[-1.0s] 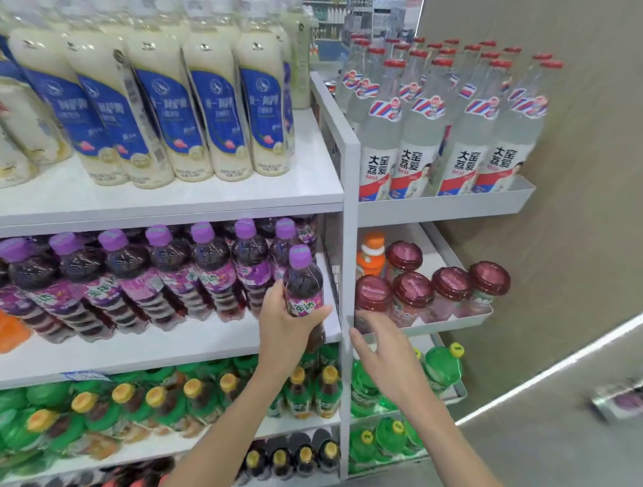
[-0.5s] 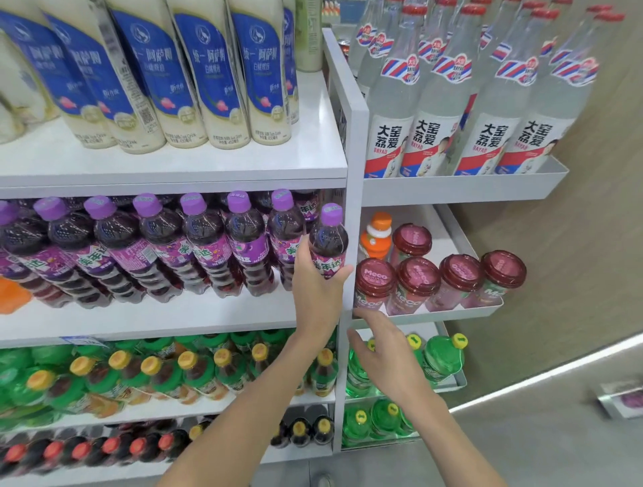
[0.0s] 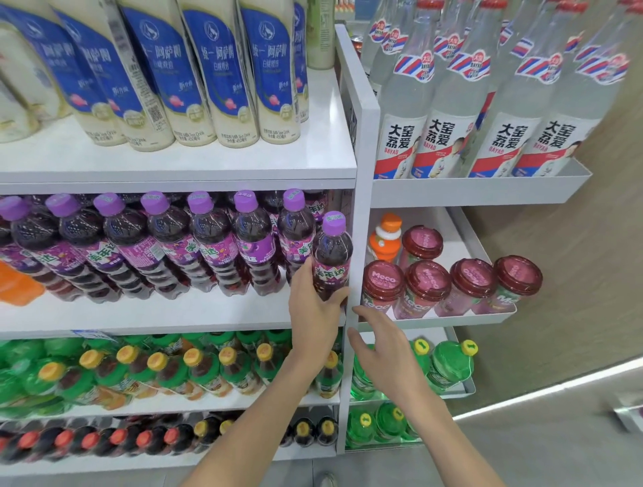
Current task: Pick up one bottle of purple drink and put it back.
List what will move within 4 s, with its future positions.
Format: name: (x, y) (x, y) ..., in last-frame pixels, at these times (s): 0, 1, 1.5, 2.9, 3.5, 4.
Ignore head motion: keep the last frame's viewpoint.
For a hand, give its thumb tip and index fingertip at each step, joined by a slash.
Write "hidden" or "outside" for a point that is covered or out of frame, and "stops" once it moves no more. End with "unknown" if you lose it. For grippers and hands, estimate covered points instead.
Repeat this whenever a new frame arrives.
purple grape soda bottle: (331, 258) (332, 258) (331, 258) (328, 247) stops
left hand: (344, 290)/(319, 259) (309, 279)/(291, 269) (310, 276)/(289, 285) (302, 283)/(289, 278) (302, 281)/(287, 276) (297, 284)/(285, 272)
right hand: (352, 327)/(354, 303) (311, 274)/(345, 257) (312, 272)/(341, 257) (310, 271)/(344, 249) (316, 281)/(336, 273) (323, 287)/(334, 269)

